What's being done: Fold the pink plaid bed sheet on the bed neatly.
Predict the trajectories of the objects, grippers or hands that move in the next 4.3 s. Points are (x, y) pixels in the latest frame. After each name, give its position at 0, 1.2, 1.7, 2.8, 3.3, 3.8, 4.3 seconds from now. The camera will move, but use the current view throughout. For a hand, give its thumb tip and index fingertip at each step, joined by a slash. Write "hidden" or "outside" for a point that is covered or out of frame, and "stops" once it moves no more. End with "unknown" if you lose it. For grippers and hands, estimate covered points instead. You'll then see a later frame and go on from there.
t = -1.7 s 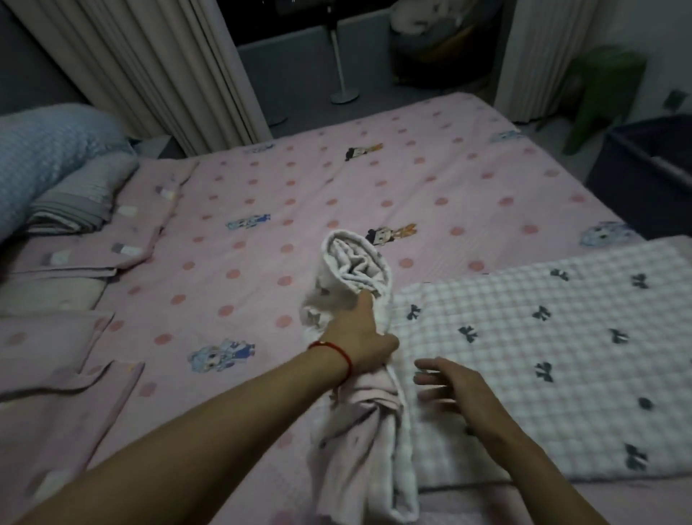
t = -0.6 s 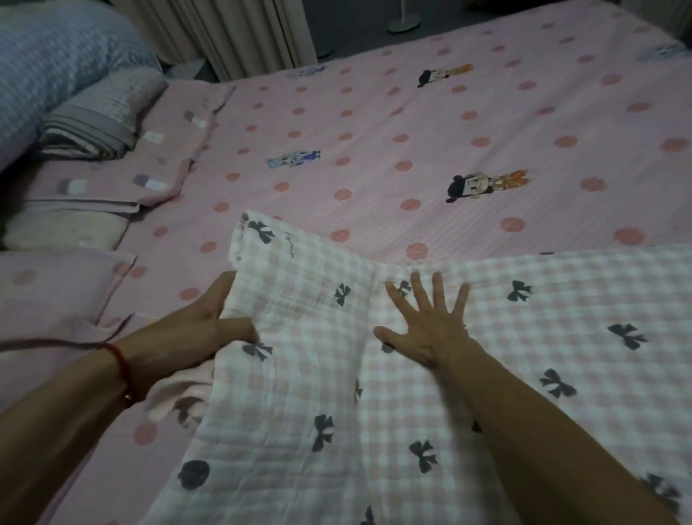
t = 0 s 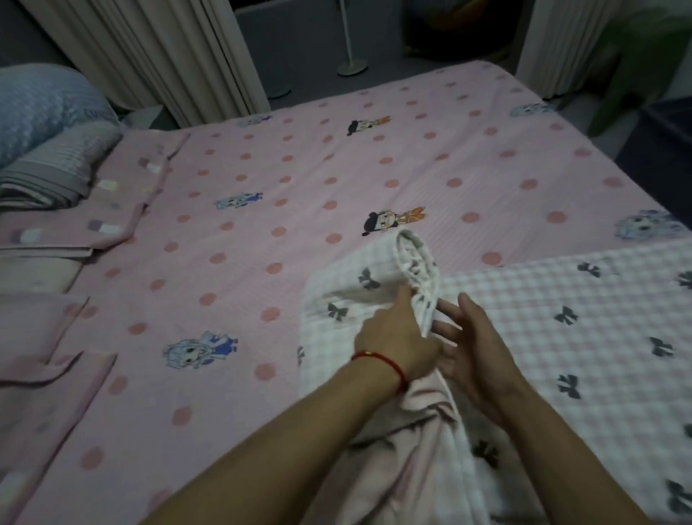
pink plaid bed sheet with bows: (487, 379) (499, 346) (468, 355) (641, 372) outside outside outside
left hand: (438, 339)/(420, 297) (431, 335)/(408, 293) (419, 334)/(403, 292) (572, 333)/(472, 314) outside outside (680, 309)/(646, 272)
right hand: (450, 301)/(419, 306) (438, 317)/(444, 283) (441, 316)/(446, 282) (531, 355)/(509, 360) unknown

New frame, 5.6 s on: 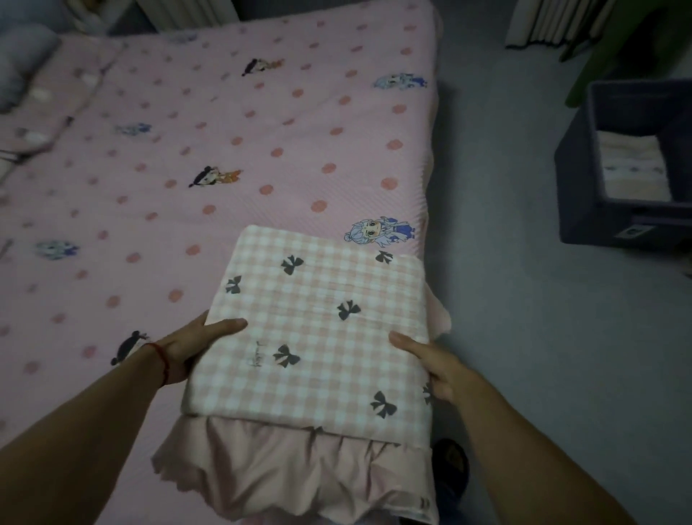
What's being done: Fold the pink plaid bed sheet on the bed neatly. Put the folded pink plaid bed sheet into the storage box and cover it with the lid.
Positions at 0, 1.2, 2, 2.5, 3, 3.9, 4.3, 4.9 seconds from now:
pink plaid bed sheet with bows: (314, 357) outside outside outside outside (642, 148) (631, 163) (681, 122)
left hand: (248, 325)/(251, 313) outside outside outside outside (602, 120)/(621, 123) (587, 136)/(615, 131) (688, 103)/outside
right hand: (384, 340)/(394, 342) outside outside outside outside (610, 150)/(634, 160) (599, 170)/(619, 181) outside

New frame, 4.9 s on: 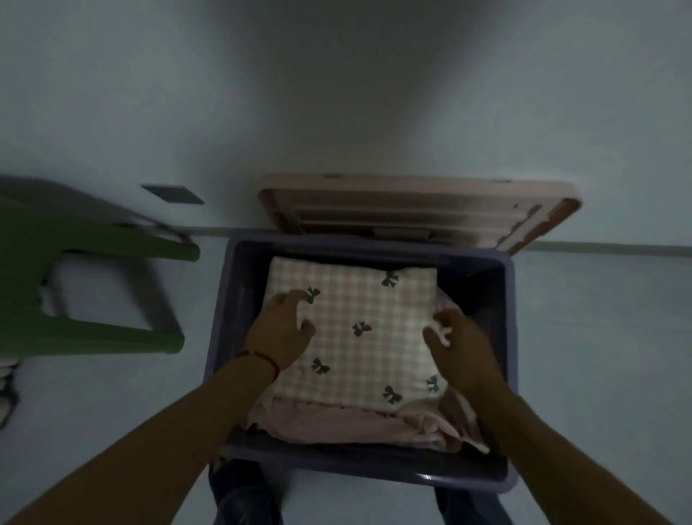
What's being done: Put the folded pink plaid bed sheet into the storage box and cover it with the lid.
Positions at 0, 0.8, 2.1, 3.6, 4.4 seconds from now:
pink storage box lid: (416, 213) (408, 210) (363, 339) (350, 340) (395, 348)
left hand: (309, 318)/(303, 290) (274, 168)/(271, 172) (202, 447)/(184, 414) (390, 385)/(418, 308) (221, 329)/(198, 326)
right hand: (423, 328)/(435, 317) (563, 202)/(591, 191) (499, 481)/(529, 468) (519, 359)/(530, 362) (304, 386)/(292, 333)

